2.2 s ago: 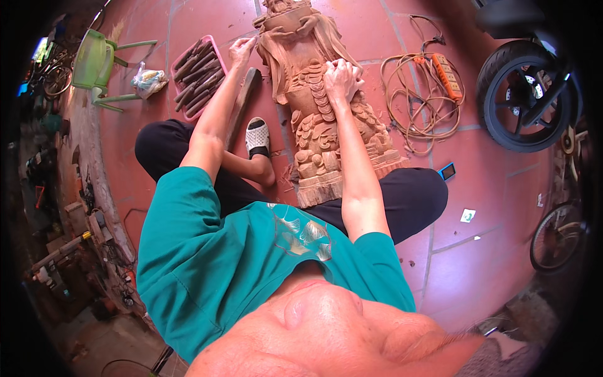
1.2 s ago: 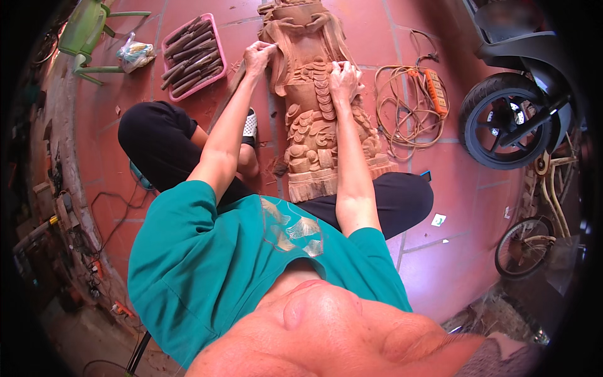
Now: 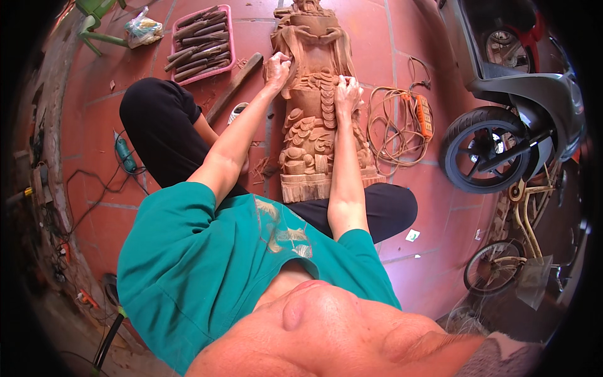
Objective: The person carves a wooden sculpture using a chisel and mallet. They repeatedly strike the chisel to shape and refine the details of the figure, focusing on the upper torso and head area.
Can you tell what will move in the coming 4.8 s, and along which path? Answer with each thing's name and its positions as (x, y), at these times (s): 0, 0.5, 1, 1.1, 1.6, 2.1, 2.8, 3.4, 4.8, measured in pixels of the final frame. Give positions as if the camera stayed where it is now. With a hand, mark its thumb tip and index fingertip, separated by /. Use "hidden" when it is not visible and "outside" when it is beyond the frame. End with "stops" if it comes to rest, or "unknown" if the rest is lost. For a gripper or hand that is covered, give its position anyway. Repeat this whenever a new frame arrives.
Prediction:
small thin scraper blade: (290, 59) (288, 66) (290, 57) (291, 57) (290, 58) (290, 65) (283, 80) (280, 87) (282, 77)
left hand: (290, 61)/(286, 58) (287, 66)/(285, 65) (289, 56)/(290, 57) (289, 54)/(289, 56) (288, 56)/(289, 59) (288, 61)/(289, 64) (283, 80)/(280, 77) (280, 86)/(277, 85) (278, 81)/(278, 80)

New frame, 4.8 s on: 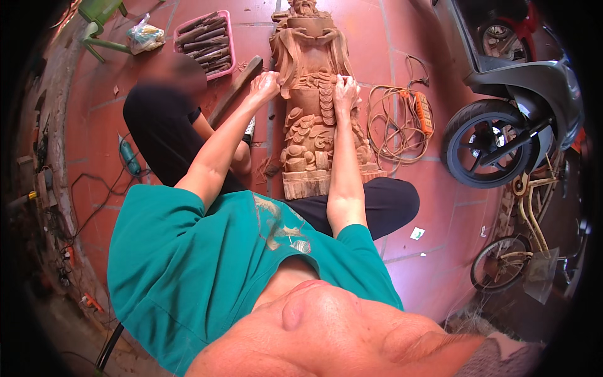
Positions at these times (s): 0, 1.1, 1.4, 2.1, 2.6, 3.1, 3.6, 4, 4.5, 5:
small thin scraper blade: (281, 78) (279, 81) (277, 73) (282, 79) (291, 70) (286, 66) (283, 79) (292, 75) (283, 76) (282, 109)
left hand: (278, 82)/(278, 81) (275, 86)/(277, 85) (280, 73)/(276, 73) (278, 84)/(278, 83) (288, 75)/(288, 73) (284, 68)/(282, 67) (283, 79)/(282, 80) (286, 79)/(285, 78) (281, 77)/(278, 76) (279, 108)/(279, 106)

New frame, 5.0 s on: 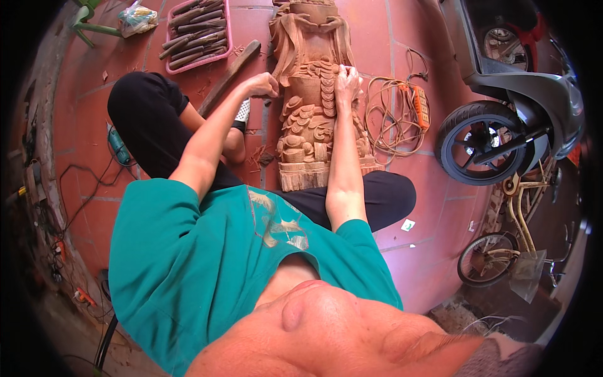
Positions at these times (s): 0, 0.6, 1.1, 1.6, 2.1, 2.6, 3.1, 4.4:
small thin scraper blade: (278, 95) (281, 67) (285, 57) (271, 80) (286, 38) (280, 61) (287, 49) (278, 69)
left hand: (274, 94)/(275, 92) (280, 69)/(280, 66) (284, 58)/(282, 56) (266, 80)/(266, 79) (287, 37)/(284, 35) (278, 63)/(274, 61) (287, 49)/(283, 47) (278, 69)/(274, 67)

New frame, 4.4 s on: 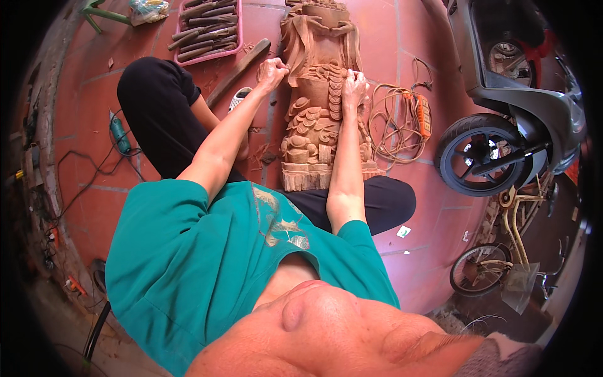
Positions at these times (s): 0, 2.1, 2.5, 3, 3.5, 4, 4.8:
small thin scraper blade: (287, 70) (276, 83) (294, 35) (290, 63) (296, 39) (294, 38) (292, 33)
left hand: (288, 69)/(284, 68) (279, 77)/(272, 78) (296, 37)/(291, 37) (290, 62)/(286, 61) (295, 38)/(291, 40) (295, 38)/(293, 37) (292, 32)/(288, 33)

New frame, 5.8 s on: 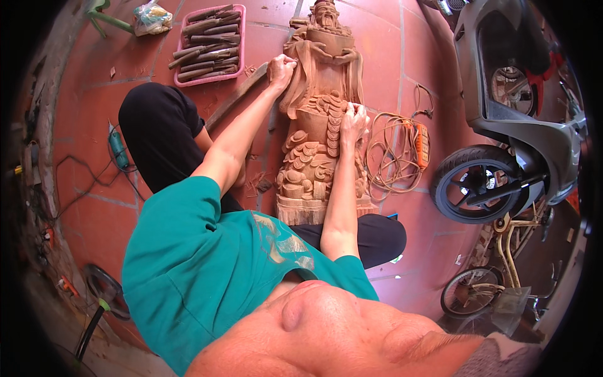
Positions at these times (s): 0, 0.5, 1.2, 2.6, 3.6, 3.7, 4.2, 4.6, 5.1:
small thin scraper blade: (296, 62) (293, 62) (284, 70) (289, 47) (279, 71) (281, 69) (290, 49) (277, 66) (289, 67)
left hand: (294, 60)/(291, 59) (292, 60)/(289, 59) (286, 66)/(282, 66) (286, 48)/(285, 47) (280, 65)/(278, 64) (279, 67)/(277, 67) (289, 52)/(287, 52) (277, 66)/(275, 66) (289, 69)/(287, 68)

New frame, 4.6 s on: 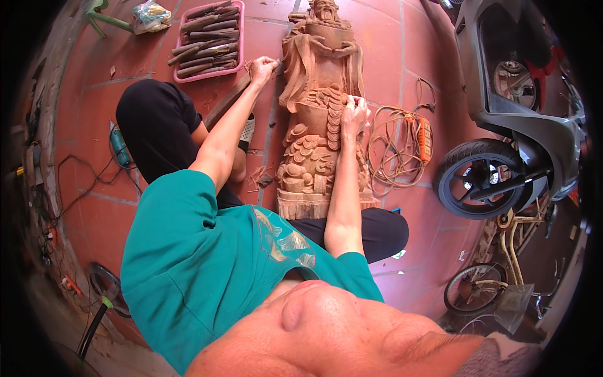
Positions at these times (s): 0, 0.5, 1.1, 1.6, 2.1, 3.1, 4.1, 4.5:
small thin scraper blade: (279, 62) (290, 64) (291, 61) (295, 51) (291, 60) (291, 68) (287, 73) (295, 72)
left hand: (278, 62)/(276, 63) (290, 65)/(288, 64) (290, 61)/(287, 60) (295, 51)/(291, 51) (291, 60)/(287, 60) (291, 67)/(288, 67) (288, 72)/(284, 74) (295, 73)/(293, 72)

